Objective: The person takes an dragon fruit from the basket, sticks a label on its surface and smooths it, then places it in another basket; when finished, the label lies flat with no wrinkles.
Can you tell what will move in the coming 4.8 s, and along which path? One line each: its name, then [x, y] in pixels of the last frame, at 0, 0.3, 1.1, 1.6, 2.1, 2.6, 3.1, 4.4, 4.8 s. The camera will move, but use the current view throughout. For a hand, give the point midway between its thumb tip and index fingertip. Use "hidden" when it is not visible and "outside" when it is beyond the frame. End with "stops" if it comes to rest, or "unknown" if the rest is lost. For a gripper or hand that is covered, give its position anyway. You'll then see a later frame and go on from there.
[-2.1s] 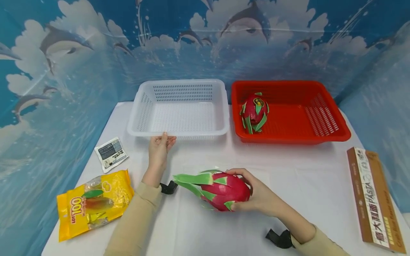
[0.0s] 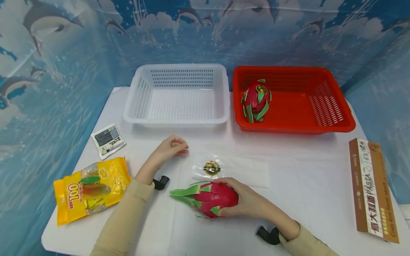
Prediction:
round black and gold label: [212, 168] [212, 168] [213, 168] [213, 168] [212, 166] [212, 167] [212, 168] [220, 192] [220, 191]
glossy white label backing strip: [231, 171] [231, 171] [232, 169] [233, 165] [230, 164] stops
left hand: [191, 144] [198, 155] [203, 160] [203, 162] [210, 159] [211, 155] [211, 155] [209, 155] [204, 155]
right hand: [221, 197] [221, 196] [220, 195] [223, 185] [223, 162] [218, 161] [219, 164] [227, 186] [225, 187]

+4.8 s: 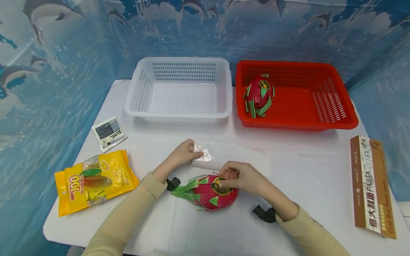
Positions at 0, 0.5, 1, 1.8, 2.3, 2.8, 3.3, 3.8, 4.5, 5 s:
left hand: [205, 150] [204, 152] [222, 181] stops

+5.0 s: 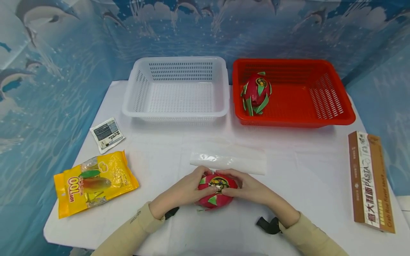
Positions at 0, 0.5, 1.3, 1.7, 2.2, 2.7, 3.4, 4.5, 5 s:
pink dragon fruit: [212, 191] [212, 191] [212, 190] [212, 191] [212, 192] [212, 193] [213, 191] [214, 180] [216, 175]
round black and gold label: [218, 186] [219, 186] [220, 185] [219, 185] [218, 187] [217, 188] [220, 189] [218, 176] [220, 168]
left hand: [221, 182] [221, 182] [220, 180] [219, 179] [219, 187] [218, 188] [219, 184] [218, 174] [221, 169]
right hand: [224, 182] [225, 179] [224, 175] [224, 175] [225, 176] [226, 175] [221, 176] [309, 125] [320, 122]

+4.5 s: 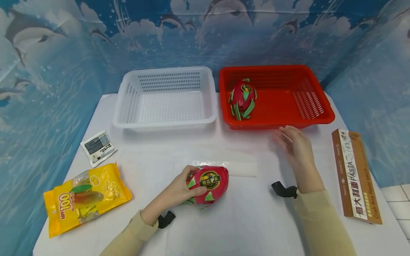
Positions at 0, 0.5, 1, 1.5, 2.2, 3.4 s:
pink dragon fruit: [206, 185] [209, 180] [222, 160] [259, 102] [279, 78] [274, 102]
round black and gold label: [210, 181] [211, 173] [223, 148] [256, 84] [281, 62] [281, 90]
left hand: [210, 179] [213, 174] [226, 153] [260, 95] [279, 72] [275, 100]
right hand: [293, 126] [302, 123] stops

